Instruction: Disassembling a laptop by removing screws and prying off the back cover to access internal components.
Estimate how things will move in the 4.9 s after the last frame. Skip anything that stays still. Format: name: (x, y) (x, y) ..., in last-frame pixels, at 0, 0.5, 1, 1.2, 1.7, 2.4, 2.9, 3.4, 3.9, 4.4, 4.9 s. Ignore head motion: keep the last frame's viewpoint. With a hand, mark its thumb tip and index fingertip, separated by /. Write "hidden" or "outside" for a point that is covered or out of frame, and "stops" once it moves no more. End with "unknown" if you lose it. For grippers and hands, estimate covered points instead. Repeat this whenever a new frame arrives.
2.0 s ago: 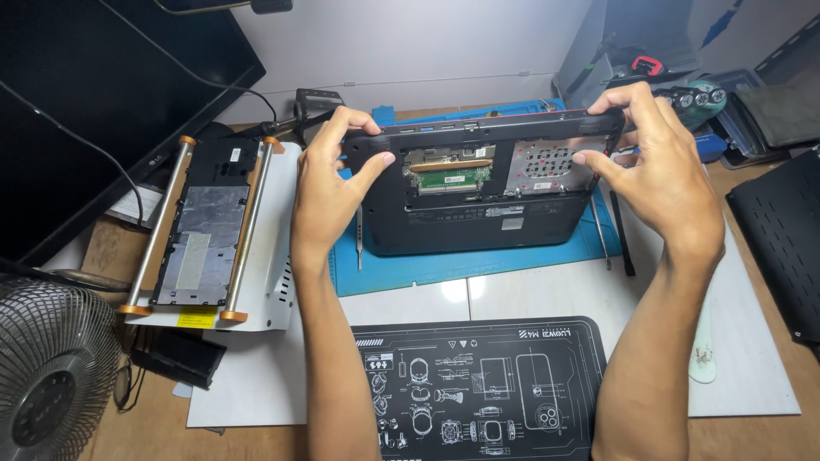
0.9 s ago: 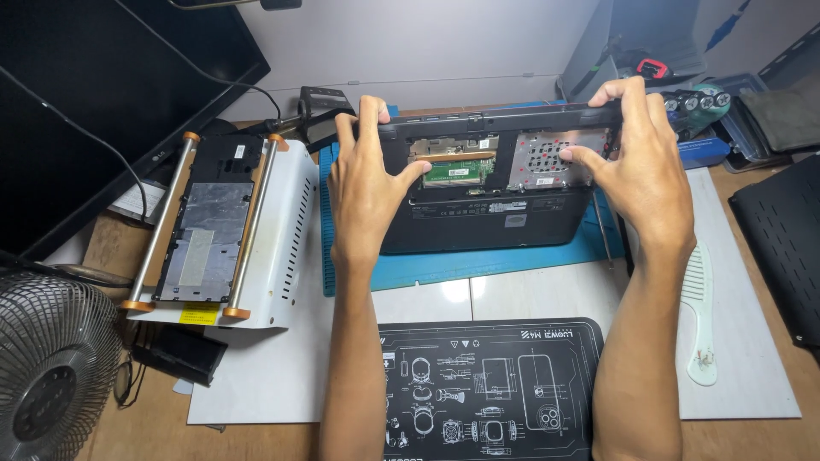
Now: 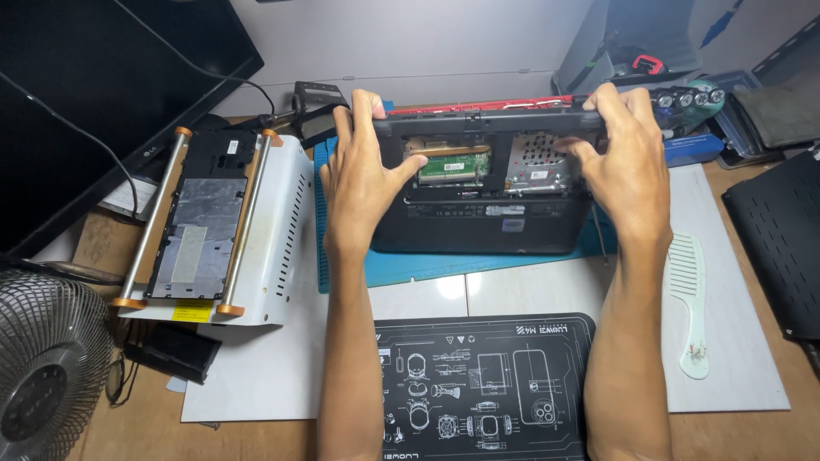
black laptop bottom cover: (484, 192) (482, 191) (488, 194) (488, 196) (492, 199) (492, 201) (495, 205) (491, 196) (491, 192) (489, 195) (492, 222)
red laptop body: (483, 169) (479, 169) (482, 169) (481, 171) (482, 172) (478, 173) (481, 174) (480, 171) (483, 170) (482, 173) (484, 203)
left hand: (423, 160)/(379, 123) (422, 159)/(379, 119) (424, 158)/(378, 118) (425, 161)/(379, 122) (424, 162)/(377, 124) (423, 161)/(378, 125) (423, 159)/(378, 125) (423, 148)/(381, 123) (422, 145)/(380, 122) (423, 147)/(383, 122) (431, 173)/(396, 151)
right hand: (558, 142)/(588, 120) (564, 142)/(583, 113) (570, 140)/(590, 116) (575, 139)/(596, 126) (598, 145)/(617, 106) (613, 146)/(596, 122) (619, 157)/(600, 118) (612, 137)/(598, 155) (613, 125)/(590, 152) (612, 112)/(600, 146) (591, 133)/(585, 184)

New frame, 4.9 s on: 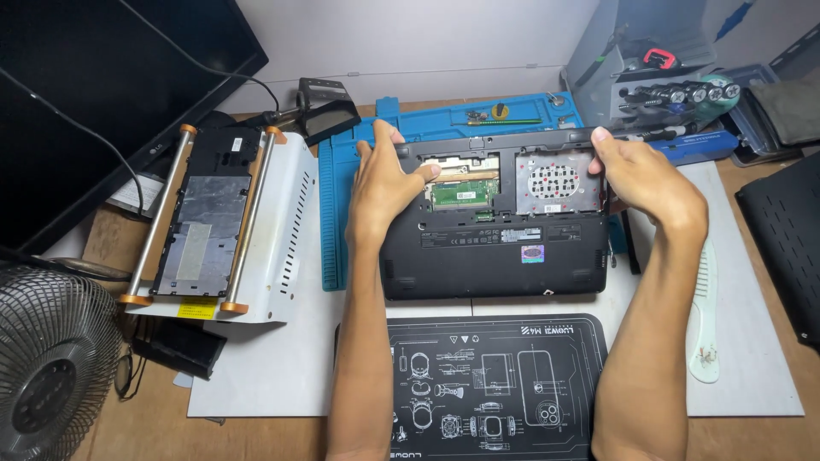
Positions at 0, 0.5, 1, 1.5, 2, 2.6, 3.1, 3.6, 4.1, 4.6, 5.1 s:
black laptop bottom cover: (497, 219) (495, 230) (495, 229) (490, 233) (485, 234) (484, 231) (488, 227) (490, 227) (490, 225) (492, 224) (488, 218)
red laptop body: (489, 200) (491, 212) (488, 212) (482, 214) (482, 218) (471, 212) stops
left hand: (436, 169)/(400, 147) (417, 138)/(416, 167) (378, 111)/(413, 162) (385, 115)/(413, 166) (400, 134)/(413, 170) (434, 188)/(405, 170) (432, 182)/(405, 173) (433, 178)/(408, 169) (432, 179)/(408, 172) (430, 177)/(408, 171) (426, 172)/(406, 170)
right hand: (600, 128)/(593, 181) (582, 146)/(583, 189) (596, 139)/(595, 187) (583, 147)/(585, 192) (570, 155)/(575, 199) (554, 184)/(569, 202) (574, 189)/(583, 189) (572, 180)/(591, 188) (572, 181)/(582, 186) (567, 164)/(581, 173) (579, 134)/(581, 126)

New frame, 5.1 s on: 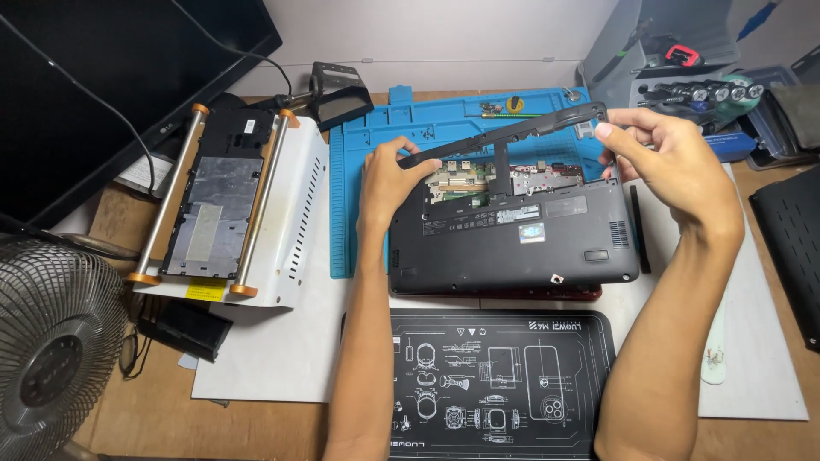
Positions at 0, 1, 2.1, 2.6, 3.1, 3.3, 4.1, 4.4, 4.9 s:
black laptop bottom cover: (502, 210) (493, 218) (474, 227) stops
small black access panel: (220, 192) (220, 192) (220, 192) (234, 181) (245, 182) (304, 165) (465, 176) (492, 161) (483, 186)
left hand: (440, 162)/(419, 159) (429, 168)/(407, 162) (336, 148)/(308, 138) (274, 179)/(216, 163) (290, 194)/(232, 166) (334, 196)/(294, 153) (358, 129)/(361, 145) (381, 178)/(358, 172) (403, 177)/(389, 170)
right hand: (601, 128)/(601, 120) (578, 171)/(584, 150) (397, 220)/(384, 197) (343, 278)/(329, 258) (361, 251)/(347, 227) (410, 207)/(386, 162) (518, 145)/(507, 147) (548, 137)/(541, 139) (514, 154)/(516, 160)

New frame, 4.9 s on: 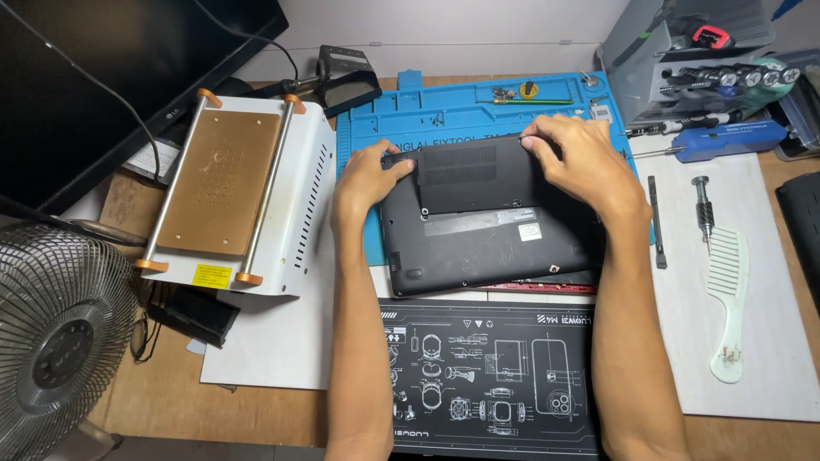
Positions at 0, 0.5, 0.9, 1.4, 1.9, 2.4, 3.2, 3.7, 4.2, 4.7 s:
black laptop bottom cover: (487, 218) (483, 218) (485, 217) (492, 216) (488, 208) (498, 152) (478, 141) (476, 140) (480, 137) (477, 149)
small black access panel: (493, 173) (488, 176) (487, 175) (494, 177) (494, 173) (501, 117) (482, 105) (481, 105) (485, 103) (483, 115)
left hand: (410, 164)/(397, 156) (426, 143)/(406, 155) (432, 189)/(406, 154) (427, 198)/(408, 152) (418, 183)/(388, 144) (399, 118)/(381, 98) (407, 148)/(381, 97) (406, 152)/(382, 95) (399, 132)/(395, 120) (397, 136)/(387, 125)
right hand: (526, 140)/(528, 147) (516, 142)/(516, 141) (513, 141)/(515, 138) (579, 138)/(575, 113) (580, 175)/(584, 164) (619, 98)/(611, 97) (598, 111)/(595, 81) (593, 122)/(593, 90) (605, 104)/(602, 90) (608, 115)/(604, 109)

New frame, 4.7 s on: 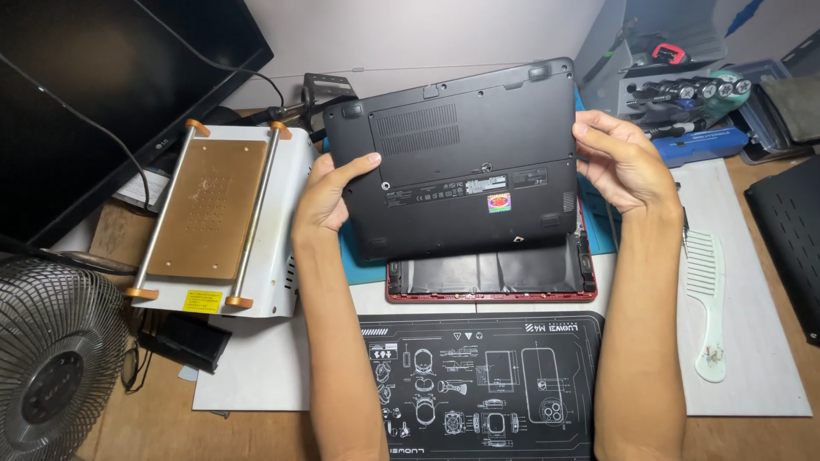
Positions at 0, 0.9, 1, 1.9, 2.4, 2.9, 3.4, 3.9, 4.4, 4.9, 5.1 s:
black laptop bottom cover: (456, 166) (461, 177) (460, 182) (434, 182) (446, 177) (464, 176) (470, 175) (475, 188) (481, 194) (519, 218) (513, 204)
small black access panel: (459, 134) (462, 147) (461, 150) (445, 149) (455, 144) (472, 142) (477, 142) (481, 157) (483, 162) (515, 189) (510, 178)
left hand: (378, 157)/(369, 147) (376, 167)/(372, 152) (373, 168)/(370, 155) (369, 162)/(355, 154) (376, 152)/(360, 145) (385, 150)/(378, 144) (391, 149)/(384, 142) (390, 145)/(376, 144) (394, 150)/(372, 158) (430, 200)/(440, 183) (429, 184)/(439, 171)
right hand: (575, 131)/(572, 125) (581, 149)/(554, 138) (583, 148)/(555, 135) (548, 141)/(545, 141) (569, 107)/(563, 114) (590, 92)/(599, 116) (593, 87)/(593, 106) (593, 90)/(593, 105) (592, 91)/(591, 104) (621, 95)/(614, 108) (613, 96)/(612, 94)

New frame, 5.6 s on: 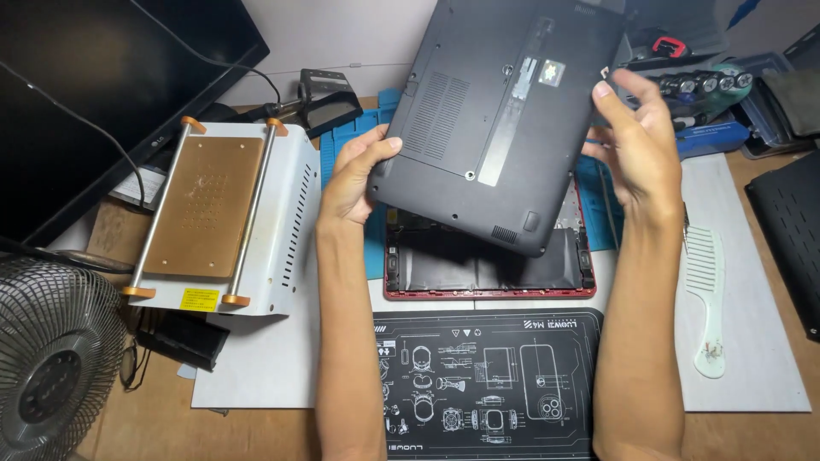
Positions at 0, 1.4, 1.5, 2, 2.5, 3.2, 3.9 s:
black laptop bottom cover: (504, 109) (496, 175) (500, 174) (499, 179) (475, 201) (461, 226) (461, 252)
small black access panel: (469, 85) (463, 161) (467, 160) (467, 165) (438, 196) (423, 231) (419, 260)
left hand: (398, 142)/(407, 129) (432, 240)/(424, 214) (434, 237)/(428, 207) (420, 244)/(411, 214) (413, 221)/(412, 207) (390, 204)/(390, 182) (346, 196)/(346, 202)
right hand: (601, 87)/(612, 73) (560, 200)/(575, 159) (562, 200)/(576, 161) (565, 201)/(576, 162) (543, 210)/(543, 172) (526, 227)/(521, 190) (518, 239)/(504, 203)

